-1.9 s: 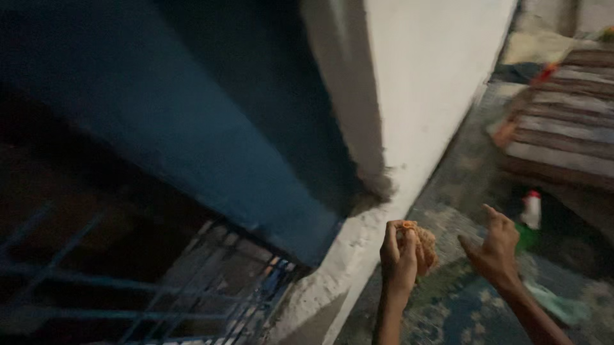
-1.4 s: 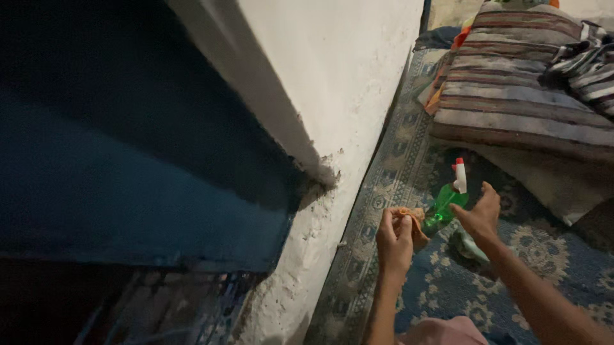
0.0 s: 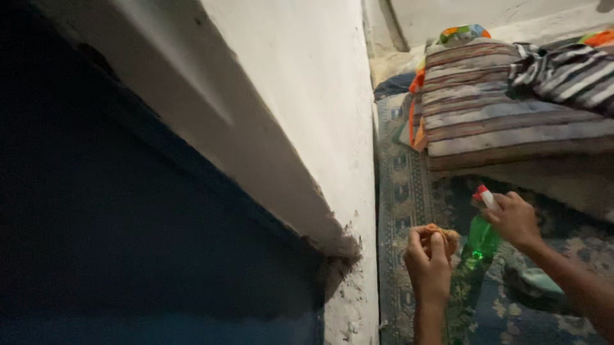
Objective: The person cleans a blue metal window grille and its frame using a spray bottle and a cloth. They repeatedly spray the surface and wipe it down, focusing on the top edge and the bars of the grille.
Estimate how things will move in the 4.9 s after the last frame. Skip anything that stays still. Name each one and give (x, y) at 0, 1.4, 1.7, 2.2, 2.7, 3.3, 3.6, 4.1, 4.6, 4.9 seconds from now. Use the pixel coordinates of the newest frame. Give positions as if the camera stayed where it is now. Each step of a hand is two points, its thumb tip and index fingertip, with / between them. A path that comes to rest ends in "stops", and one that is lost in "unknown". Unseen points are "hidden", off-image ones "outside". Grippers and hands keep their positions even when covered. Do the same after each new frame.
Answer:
green spray bottle: (484, 233) hidden hidden hidden hidden outside outside (544, 326) (547, 291) (552, 287)
orange cloth: (442, 241) hidden outside outside outside outside outside outside (537, 318) (537, 329)

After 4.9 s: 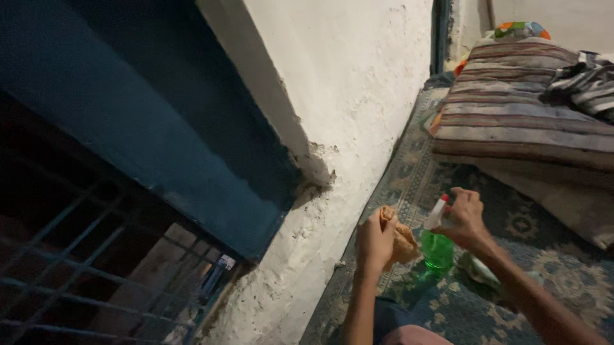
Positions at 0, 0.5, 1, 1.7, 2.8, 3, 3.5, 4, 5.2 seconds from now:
orange cloth: (402, 241) (309, 250) outside outside outside outside outside outside outside
left hand: (396, 216)/(387, 214) (287, 219)/(278, 194) outside unknown
right hand: (433, 231)/(451, 191) (307, 213)/(309, 217) outside outside outside outside outside outside outside

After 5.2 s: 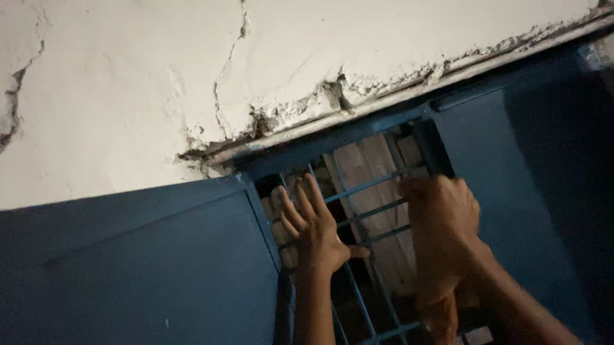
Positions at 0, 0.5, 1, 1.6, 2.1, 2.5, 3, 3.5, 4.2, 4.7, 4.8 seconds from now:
orange cloth: (434, 283) (441, 277) (440, 283) (453, 308) (429, 298) (433, 299) (453, 312) (447, 306) (447, 303) (440, 267) (436, 287)
left hand: (371, 252)/(305, 178) (371, 255)/(305, 179) (359, 248)/(305, 179) (375, 254)/(308, 179) (359, 246)/(307, 180) (355, 249)/(303, 180) (370, 252)/(307, 178) (367, 251)/(306, 178) stops
right hand: (408, 188)/(403, 190) (405, 180)/(403, 183) (412, 228)/(412, 212) (426, 215)/(417, 195) (416, 228)/(424, 229) (419, 229)/(417, 213) (419, 213)/(402, 195) (425, 221)/(427, 232) (417, 221)/(418, 226) (419, 271)/(415, 255) (400, 287)/(383, 261)

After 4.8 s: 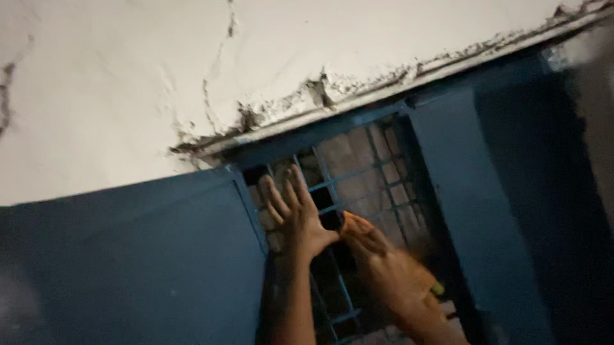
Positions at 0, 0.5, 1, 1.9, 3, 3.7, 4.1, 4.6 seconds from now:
orange cloth: (408, 264) (421, 275) (401, 283) (348, 255) (344, 262) (340, 250) (341, 245) (335, 245)
left hand: (343, 234)/(291, 168) (347, 236)/(288, 171) (366, 230)/(310, 222) (302, 181)/(294, 175) (307, 166)/(297, 164) (295, 159)/(296, 165) (293, 152)/(291, 163) (297, 154)/(292, 163)
right hand: (376, 266)/(361, 243) (365, 245)/(357, 227) (376, 228)/(372, 231) (341, 193)/(342, 165) (341, 196)/(341, 166) (343, 194)/(343, 165) (343, 196)/(350, 167) (345, 197)/(352, 168)

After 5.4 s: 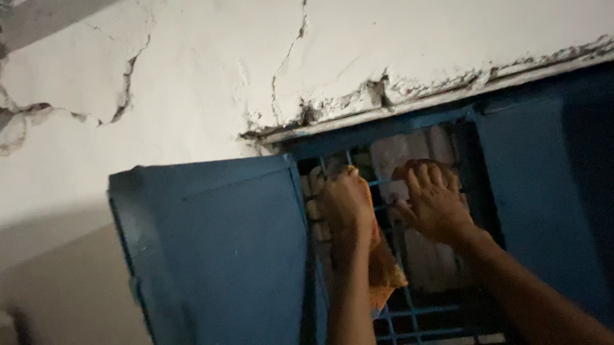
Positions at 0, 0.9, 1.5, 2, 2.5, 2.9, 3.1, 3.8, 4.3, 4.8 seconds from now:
orange cloth: (379, 257) (377, 252) (390, 267) (426, 270) (413, 268) (418, 275) (428, 297) (331, 260) (342, 263) (333, 271)
left hand: (357, 170)/(351, 183) (356, 174)/(346, 178) (360, 172)/(359, 199) (383, 156)/(381, 157) (394, 186)/(376, 178) (384, 165)/(389, 172) (402, 201)/(397, 193) (339, 178)/(331, 171) (332, 211)/(342, 203) (345, 236)/(342, 214)
right hand: (394, 200)/(409, 167) (399, 198)/(411, 172) (400, 199)/(413, 173) (405, 207)/(412, 168) (403, 207)/(413, 174) (403, 201)/(413, 172) (401, 201)/(411, 169) (401, 201)/(414, 172) (397, 203)/(409, 175) (396, 203)/(411, 178)

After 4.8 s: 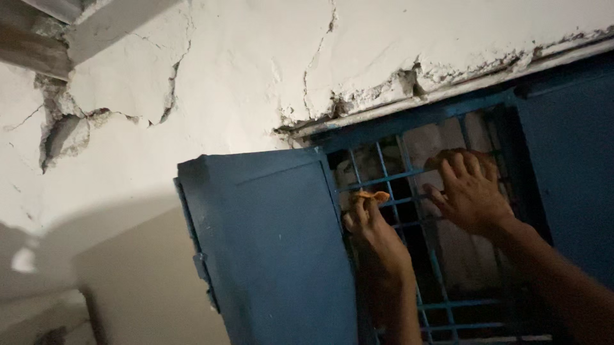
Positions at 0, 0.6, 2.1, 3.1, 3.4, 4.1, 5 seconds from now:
orange cloth: (366, 254) (371, 277) (405, 247) (439, 246) (441, 263) (436, 267) (444, 264)
left hand: (377, 221)/(373, 200) (376, 207)/(372, 199) (396, 223)/(396, 200) (387, 241)/(364, 209) (371, 224)/(357, 211) (364, 225)/(363, 229) (389, 252)/(361, 210)
right hand: (428, 190)/(444, 166) (426, 189)/(431, 167) (439, 200)/(448, 162) (411, 197)/(404, 188) (420, 213)/(398, 192) (399, 214)/(389, 199) (413, 214)/(400, 196)

